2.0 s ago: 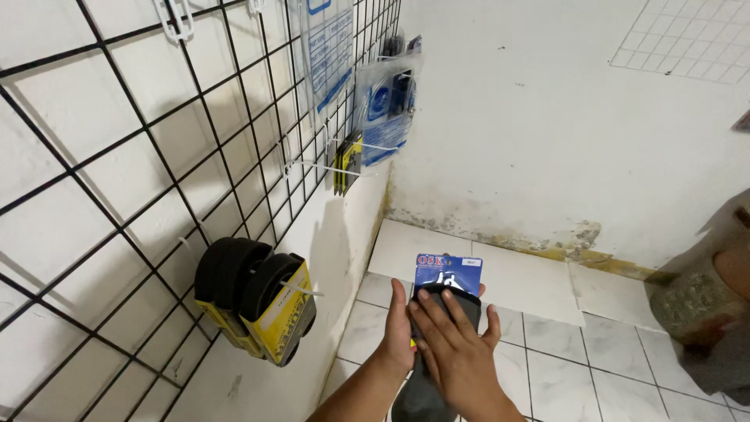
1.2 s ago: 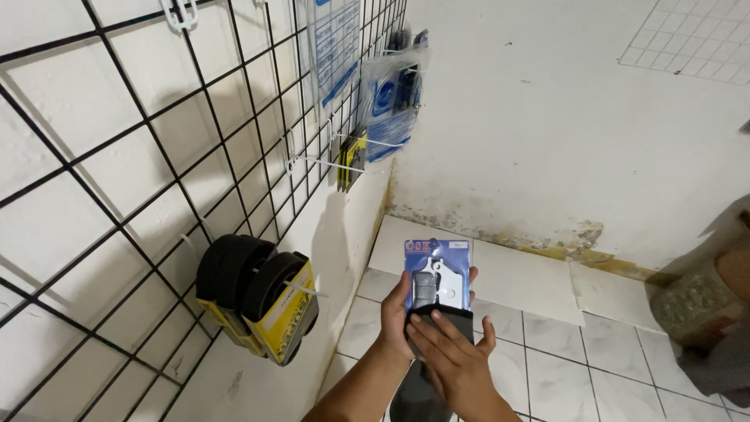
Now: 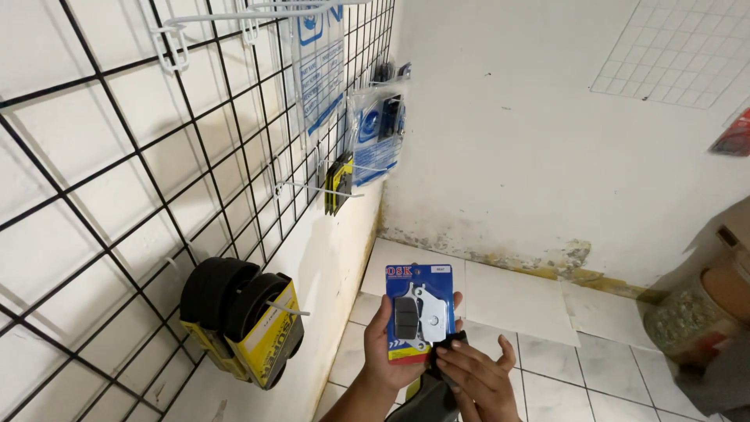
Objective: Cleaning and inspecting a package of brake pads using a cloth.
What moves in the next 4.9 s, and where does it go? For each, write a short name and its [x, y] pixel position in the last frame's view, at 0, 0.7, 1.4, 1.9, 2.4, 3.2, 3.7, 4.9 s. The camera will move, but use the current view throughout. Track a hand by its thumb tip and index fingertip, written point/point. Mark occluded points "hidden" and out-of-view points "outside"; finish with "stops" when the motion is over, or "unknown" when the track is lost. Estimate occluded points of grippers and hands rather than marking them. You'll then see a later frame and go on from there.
blue brake pad package: [420, 312] [426, 329] [426, 340] [428, 340] [435, 302] [441, 307] [440, 308] [433, 290]
dark gray cloth: [434, 389] [431, 399] [438, 386] [447, 380] [442, 372] [432, 373] [443, 368] [430, 355]
left hand: [387, 298]/[432, 278] [403, 321]/[434, 306] [410, 331]/[438, 335] [412, 326]/[443, 327] [428, 334]/[416, 303] [428, 323]/[417, 292] [429, 328]/[410, 293] [425, 308]/[400, 281]
right hand: [452, 385]/[437, 366] [430, 359]/[435, 316] [452, 321]/[453, 277] [456, 319]/[455, 310] [468, 320]/[473, 301] [484, 315]/[465, 332] [467, 327]/[465, 322] [459, 315]/[462, 311]

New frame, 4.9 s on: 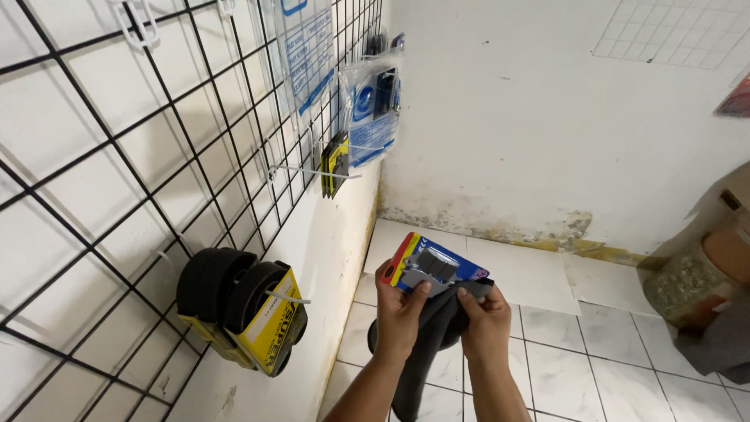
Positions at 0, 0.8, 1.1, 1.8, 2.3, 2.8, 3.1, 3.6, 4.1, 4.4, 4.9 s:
blue brake pad package: [436, 267] [426, 276] [422, 262] [411, 253] [394, 239] [393, 253] [407, 263] [413, 274] stops
dark gray cloth: [434, 332] [428, 341] [423, 325] [422, 310] [406, 301] [404, 312] [414, 332] [420, 336] [422, 339] stops
left hand: [428, 286]/[402, 259] [424, 297]/[392, 260] [411, 291]/[403, 269] [409, 282]/[397, 257] [389, 268]/[377, 246] [384, 280]/[350, 253] [399, 292]/[359, 263] [411, 302]/[365, 266] stops
right hand: [462, 292]/[465, 287] [458, 286]/[460, 283] [449, 285]/[449, 279] [448, 264]/[443, 259] [425, 254]/[422, 247] [421, 271]/[425, 267] [434, 289]/[433, 281] [438, 296]/[439, 288] [440, 293]/[444, 291] [445, 290]/[444, 288] [455, 285]/[444, 288]

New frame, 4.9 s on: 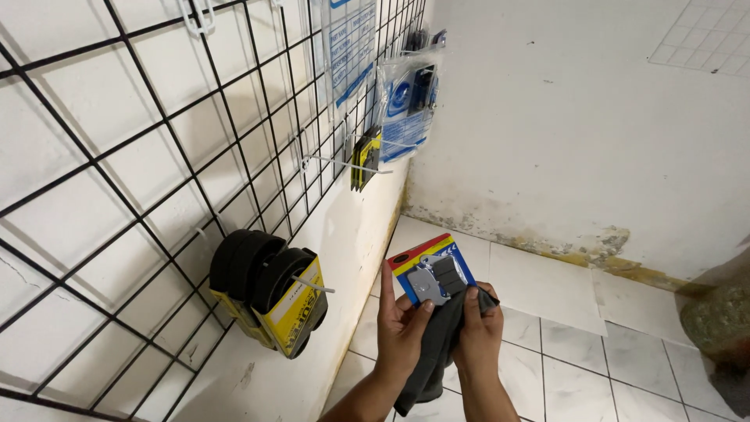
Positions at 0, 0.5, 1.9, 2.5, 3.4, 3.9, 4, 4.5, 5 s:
blue brake pad package: [434, 274] [434, 273] [451, 296] [439, 288] [431, 286] [428, 307] [427, 312] [442, 283] [434, 289]
dark gray cloth: [438, 342] [437, 339] [450, 353] [435, 346] [436, 355] [457, 361] [460, 369] [433, 348] [433, 349]
left hand: [430, 308]/[386, 263] [429, 305]/[388, 260] [430, 318]/[423, 262] [422, 309]/[408, 258] [414, 302]/[402, 257] [411, 312]/[432, 271] [408, 314]/[436, 279] [431, 302]/[416, 256] [421, 304]/[393, 248]
right hand: [475, 290]/[463, 291] [461, 293]/[463, 291] [483, 297]/[483, 290] [468, 295]/[461, 297] [454, 313]/[453, 305] [469, 320]/[464, 313] [469, 333]/[455, 320] [469, 316]/[466, 301] [467, 327]/[456, 307]

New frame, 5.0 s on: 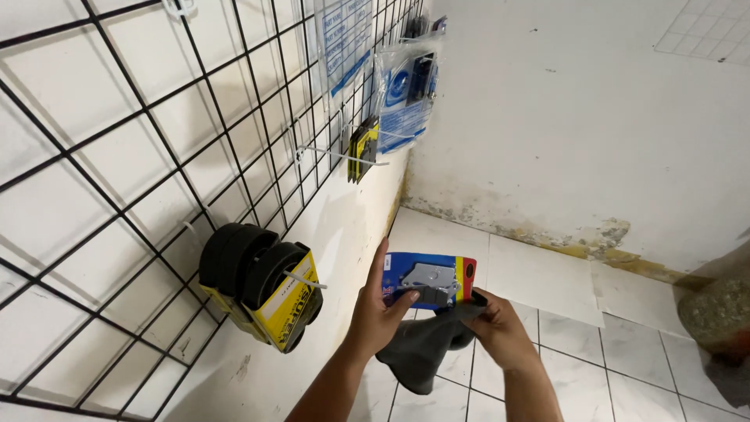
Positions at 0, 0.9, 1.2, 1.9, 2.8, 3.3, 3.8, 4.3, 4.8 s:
blue brake pad package: [428, 281] [439, 285] [443, 288] [449, 281] [435, 287] [432, 294] [434, 288] [420, 282] [420, 274]
dark gray cloth: [427, 341] [438, 339] [447, 345] [445, 338] [427, 359] [434, 351] [433, 353] [424, 341] [430, 329]
left hand: [415, 297]/[387, 240] [425, 305]/[397, 247] [428, 311]/[401, 246] [427, 311]/[374, 253] [426, 306]/[400, 260] [422, 311]/[384, 262] [420, 315]/[394, 271] [411, 309]/[382, 265] [417, 299]/[405, 271]
right hand: [461, 320]/[450, 300] [469, 304]/[468, 300] [478, 301]/[475, 303] [484, 298]/[481, 294] [455, 317]/[459, 300] [462, 322]/[457, 311] [467, 315]/[461, 294] [450, 302]/[448, 278] [454, 285]/[451, 272]

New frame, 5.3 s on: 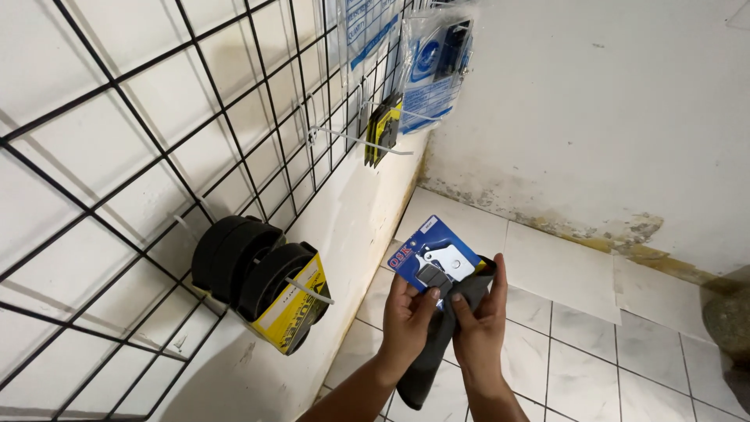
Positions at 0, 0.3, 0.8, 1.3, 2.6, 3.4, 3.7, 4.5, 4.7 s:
blue brake pad package: [439, 261] [442, 264] [438, 272] [431, 276] [434, 271] [435, 282] [431, 282] stops
dark gray cloth: [439, 332] [447, 318] [445, 328] [456, 319] [433, 343] stops
left hand: [438, 295]/[428, 264] [434, 293]/[429, 271] [430, 299]/[425, 276] [421, 302]/[407, 272] [428, 309]/[415, 271] [432, 321]/[418, 283] [428, 321]/[413, 282] stops
right hand: [456, 300]/[496, 255] [466, 292]/[488, 254] [465, 296]/[478, 258] [440, 325]/[476, 274] [440, 318]/[459, 284] [460, 314]/[467, 290] [461, 311]/[466, 290] [460, 311]/[466, 284] [454, 316]/[466, 284]

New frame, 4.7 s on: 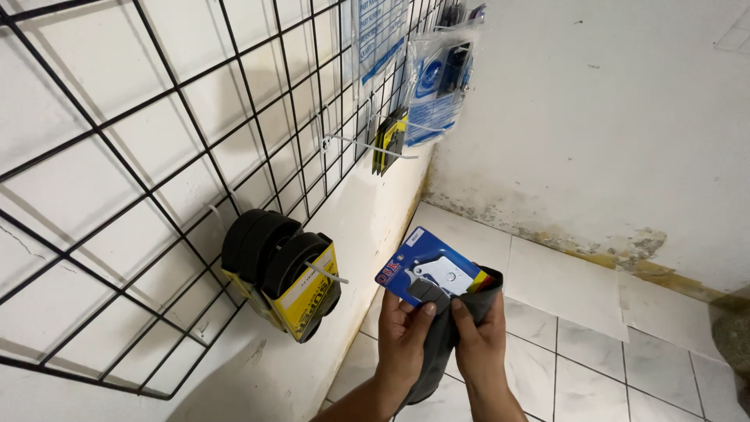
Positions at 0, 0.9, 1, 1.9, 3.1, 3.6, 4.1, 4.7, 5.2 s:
blue brake pad package: [431, 274] [433, 277] [434, 278] [437, 271] [449, 273] [456, 281] [454, 278] [457, 282] [458, 286]
dark gray cloth: [439, 336] [446, 346] [444, 343] [445, 343] [444, 348] [448, 353] [446, 357] [449, 362] [451, 366]
left hand: [433, 311]/[416, 273] [432, 311]/[415, 272] [433, 313]/[416, 276] [432, 311]/[398, 268] [438, 314]/[412, 264] [442, 317]/[425, 267] [441, 314]/[422, 263] [444, 317]/[429, 268] [441, 319]/[430, 269]
right hand: [457, 306]/[467, 277] [462, 310]/[465, 294] [463, 307]/[465, 291] [457, 312]/[503, 277] [460, 309]/[468, 305] [464, 309]/[468, 302] [462, 316]/[463, 304] [462, 316]/[473, 311] [464, 315]/[478, 314]

